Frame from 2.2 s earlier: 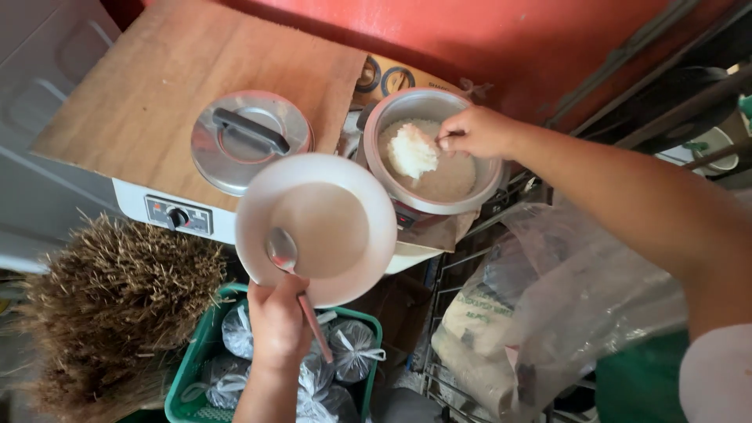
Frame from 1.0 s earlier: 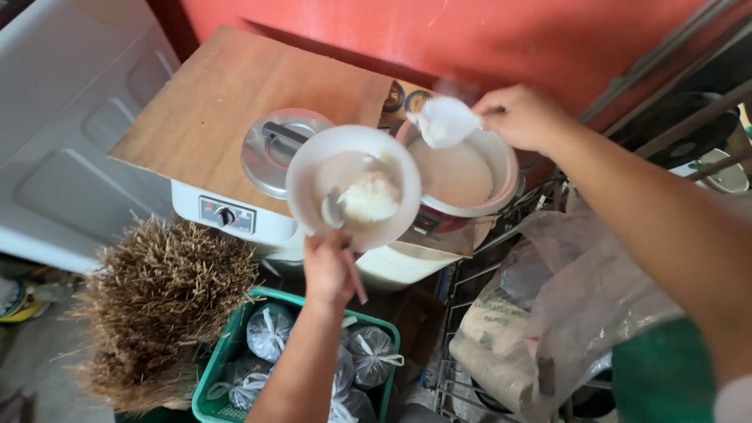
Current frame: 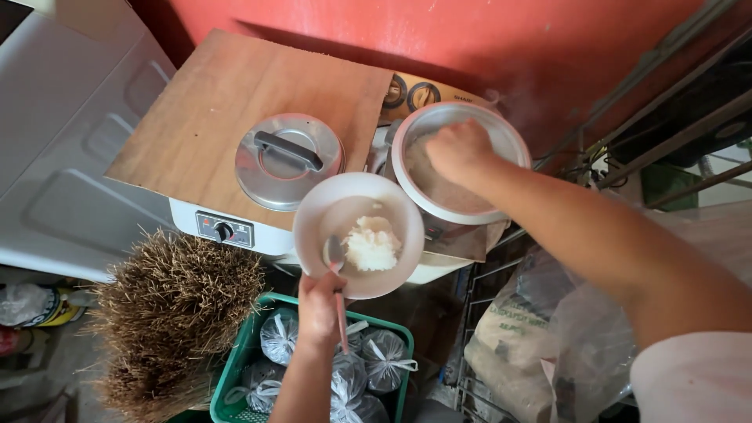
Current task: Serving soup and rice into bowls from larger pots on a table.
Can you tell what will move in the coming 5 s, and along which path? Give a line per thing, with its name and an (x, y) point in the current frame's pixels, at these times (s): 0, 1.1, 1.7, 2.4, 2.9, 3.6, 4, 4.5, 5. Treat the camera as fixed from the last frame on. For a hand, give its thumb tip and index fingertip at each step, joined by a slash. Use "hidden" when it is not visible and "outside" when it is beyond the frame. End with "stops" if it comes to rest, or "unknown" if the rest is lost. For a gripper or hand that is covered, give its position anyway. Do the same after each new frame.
wide white bowl: (358, 235) (306, 214) (265, 230) (265, 343) (277, 372) outside outside outside outside
metal spoon: (337, 288) (307, 265) (269, 289) outside outside outside outside outside outside
white plastic rice paddle: hidden (365, 141) (254, 188) (231, 272) (228, 306) outside outside outside hidden
metal rice cooker lid with black handle: (288, 161) (288, 161) (288, 161) (232, 171) (362, 120) (335, 183) hidden hidden hidden
left hand: (338, 277)/(339, 259) (305, 260)/(295, 240) (264, 288)/(250, 263) (257, 416)/(249, 385) outside/(269, 417) outside outside outside outside
right hand: (446, 156)/(448, 160) (383, 145)/(370, 139) (267, 172)/(250, 178) (254, 154)/(253, 134) (364, 106)/(369, 98) (301, 146)/(294, 110) outside unknown

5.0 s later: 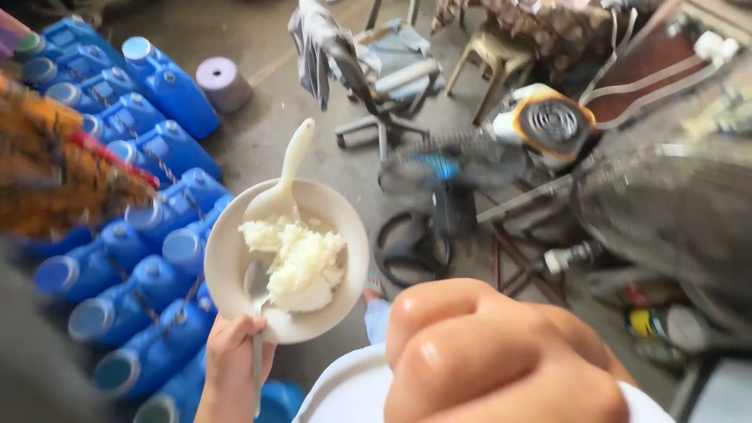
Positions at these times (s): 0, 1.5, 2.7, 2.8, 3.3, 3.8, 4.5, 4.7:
wide white bowl: (287, 260) outside (514, 94) (514, 96) (529, 54) stops
metal spoon: (257, 329) outside (499, 78) (499, 79) (509, 52) (513, 27) (535, 46) (541, 52)
white plastic rice paddle: (286, 182) outside (552, 96) (552, 97) (570, 53) (570, 53) (564, 49) (573, 40)
left hand: (257, 318)/(258, 290) outside (529, 17)/(527, 15) (528, 18)/(526, 15) (495, 40)/(495, 40) (565, 48)/(579, 53) (571, 52)/(578, 61) (583, 43)/(585, 47)
right hand: outside outside (500, 115)/(500, 116) (501, 117)/(500, 119) (511, 74)/(510, 80) (504, 21)/(504, 28) (513, 42)/(528, 41) (520, 54)/(537, 49)

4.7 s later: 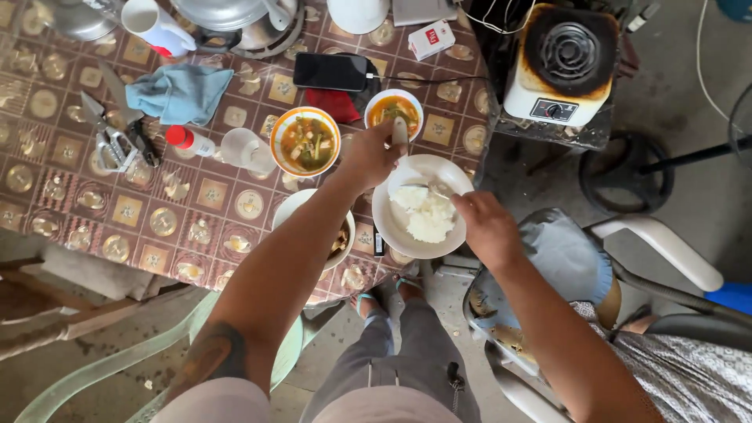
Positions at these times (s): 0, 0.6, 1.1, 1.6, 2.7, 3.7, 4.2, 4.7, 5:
metal spoon: (444, 190) (442, 187) (444, 193) (453, 198) (426, 200) (421, 214) (448, 191) (436, 175) (437, 171)
white plastic rice paddle: (402, 161) (389, 166) (381, 168) (378, 198) (375, 213) (369, 222) (349, 226) (327, 230) (311, 226)
left hand: (405, 146)/(397, 139) (380, 145)/(377, 136) (371, 148)/(367, 141) (363, 210)/(368, 198) (372, 255)/(376, 241) (362, 225)/(355, 225) (331, 235)/(322, 234) (295, 262)/(291, 262) (286, 258)/(277, 258)
right hand: (470, 215)/(455, 198) (470, 200)/(449, 188) (480, 201)/(459, 191) (477, 205)/(470, 197) (452, 222)/(438, 204) (448, 231)/(435, 216) (459, 200)/(456, 191) (456, 170)/(452, 167) (450, 157)/(445, 148)

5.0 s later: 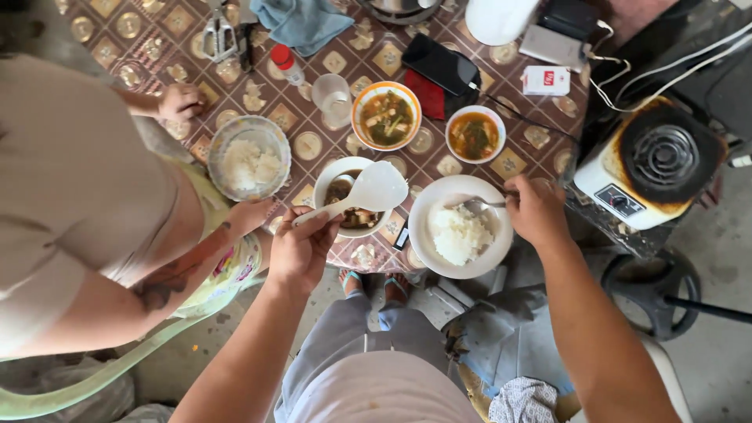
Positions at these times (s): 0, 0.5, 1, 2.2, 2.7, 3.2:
metal spoon: (491, 204) (467, 221) stops
white plastic rice paddle: (357, 199) (369, 192) (213, 286) (530, 91) (451, 112) (367, 138)
left hand: (321, 215)/(313, 212) (342, 228)/(333, 226) (279, 262)/(274, 246) (377, 227)/(369, 221) (368, 260)/(358, 254) (338, 297)/(331, 294)
right hand: (510, 197)/(510, 187) (358, 226)/(355, 207) (221, 303)/(183, 298) (481, 97)/(506, 28) (441, 134)/(448, 116) (336, 124)/(333, 123)

